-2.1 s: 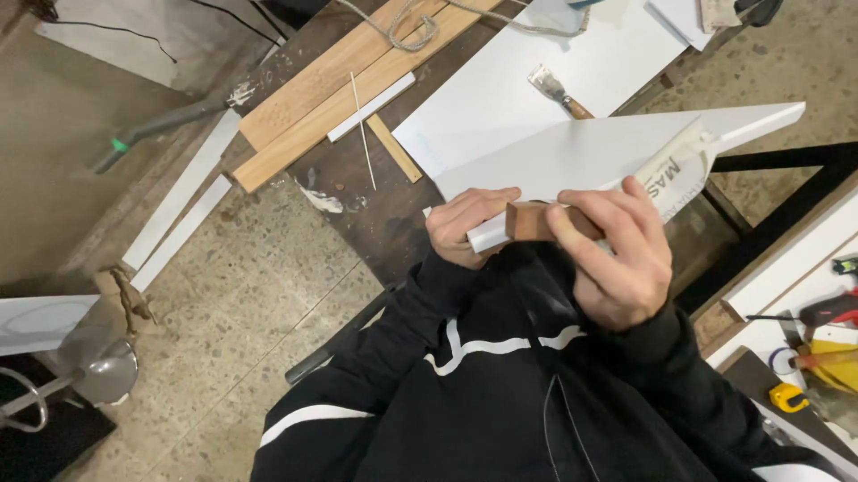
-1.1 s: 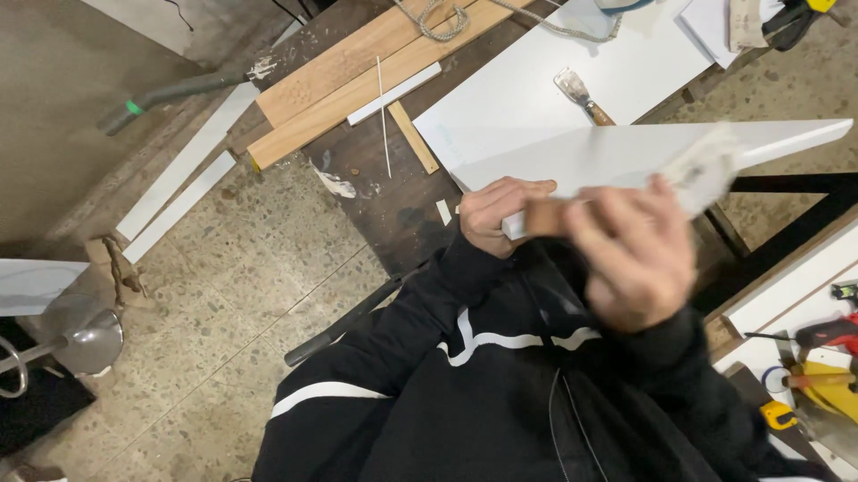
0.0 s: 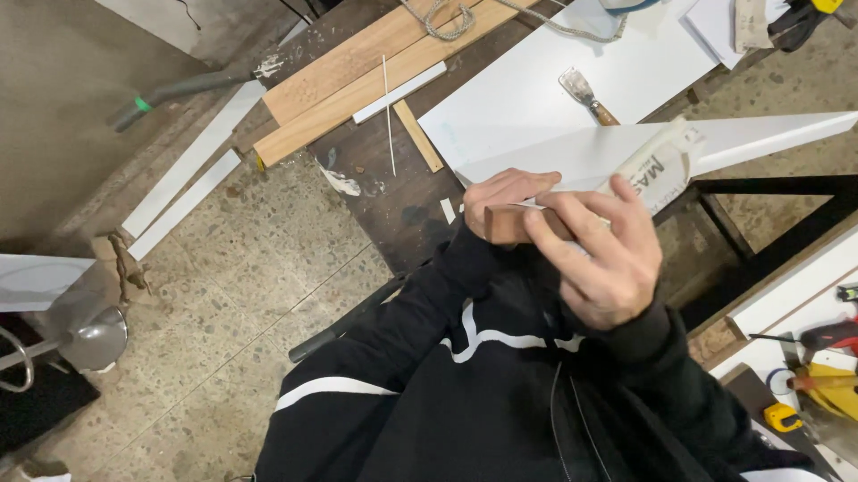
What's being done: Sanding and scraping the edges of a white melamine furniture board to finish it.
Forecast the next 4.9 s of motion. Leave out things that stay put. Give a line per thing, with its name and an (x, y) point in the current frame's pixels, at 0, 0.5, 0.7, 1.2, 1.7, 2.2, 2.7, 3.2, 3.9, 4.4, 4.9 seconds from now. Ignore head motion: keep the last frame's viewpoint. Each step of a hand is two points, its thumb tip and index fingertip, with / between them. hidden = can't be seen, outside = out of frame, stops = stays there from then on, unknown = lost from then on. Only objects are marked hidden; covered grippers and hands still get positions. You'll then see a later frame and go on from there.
white melamine board: (610, 158) (605, 155) (603, 159) (622, 165) (626, 163) (635, 151) (626, 161) stops
wooden sanding block with sandpaper: (547, 224) (668, 177) (536, 227) (706, 175) (797, 147) (654, 197) outside outside (850, 119) outside outside
left hand: (560, 214)/(553, 178) (562, 207)/(553, 180) (562, 215)/(555, 178) (561, 208)/(552, 180) (562, 211)/(550, 181) (561, 211)/(546, 182) (555, 212)/(542, 185) (555, 207)/(541, 182) (554, 206)/(540, 186) (553, 207)/(537, 186) (549, 201)/(537, 183)
right hand: (566, 249)/(540, 215) (657, 199)/(636, 170) (567, 235)/(548, 205) (709, 206)/(708, 166) (792, 177)/(801, 141) (685, 204)/(679, 172) outside outside (821, 149)/(837, 124) outside (817, 163)/outside

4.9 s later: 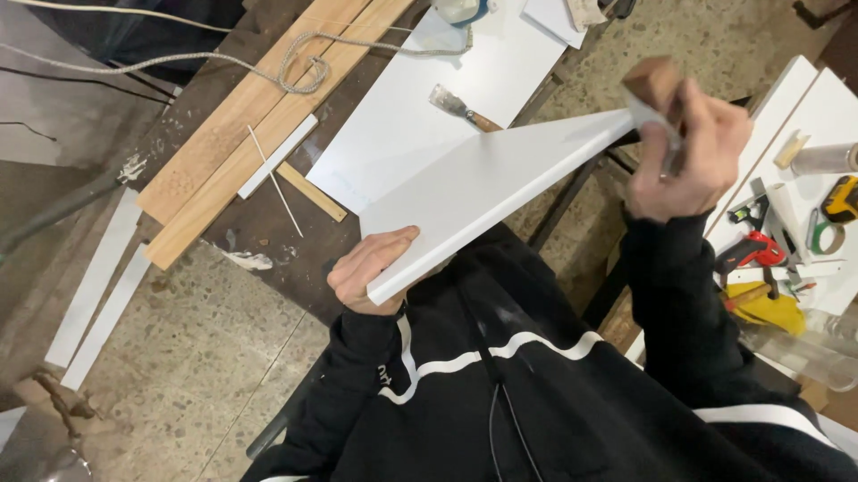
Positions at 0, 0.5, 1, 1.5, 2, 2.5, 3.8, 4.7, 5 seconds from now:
white melamine board: (477, 190) (475, 198) (477, 199) (491, 195) (470, 211) (471, 206) (475, 199) (478, 200) (470, 201)
wooden sanding block with sandpaper: (668, 103) (584, 154) (599, 160) (462, 259) (522, 212) (641, 127) (555, 204) (584, 155) (627, 148)
left hand: (422, 251)/(406, 236) (430, 258)/(408, 239) stops
right hand: (639, 145)/(658, 112) (579, 171)/(602, 138) (591, 176)/(609, 143) (481, 250)/(489, 226) (525, 220)/(521, 188) (644, 147)/(649, 121) (553, 222)/(554, 191) (580, 177)/(580, 145) (628, 174)/(625, 143)

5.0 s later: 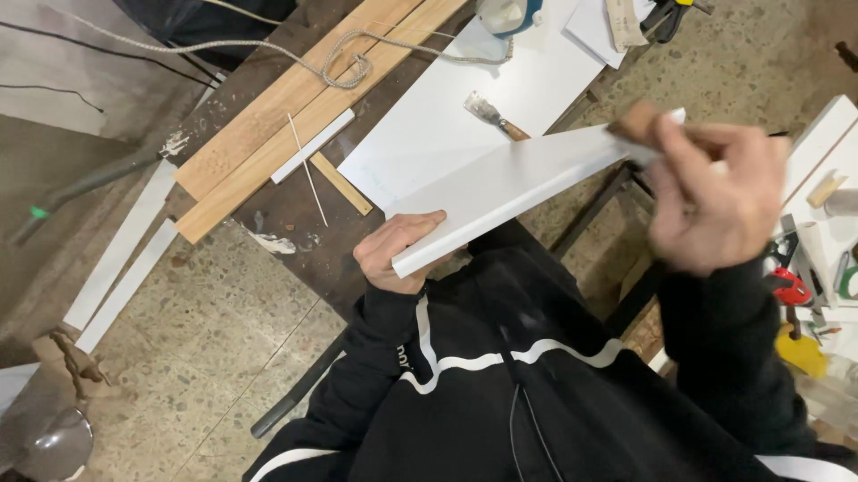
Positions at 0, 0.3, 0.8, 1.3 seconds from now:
white melamine board: (501, 182) (525, 160) (517, 170) (503, 178)
wooden sanding block with sandpaper: (664, 137) (468, 204) (491, 213) (557, 195)
right hand: (663, 164)/(662, 130) (475, 214)/(452, 189) (502, 216)/(500, 199) (560, 205)/(555, 189)

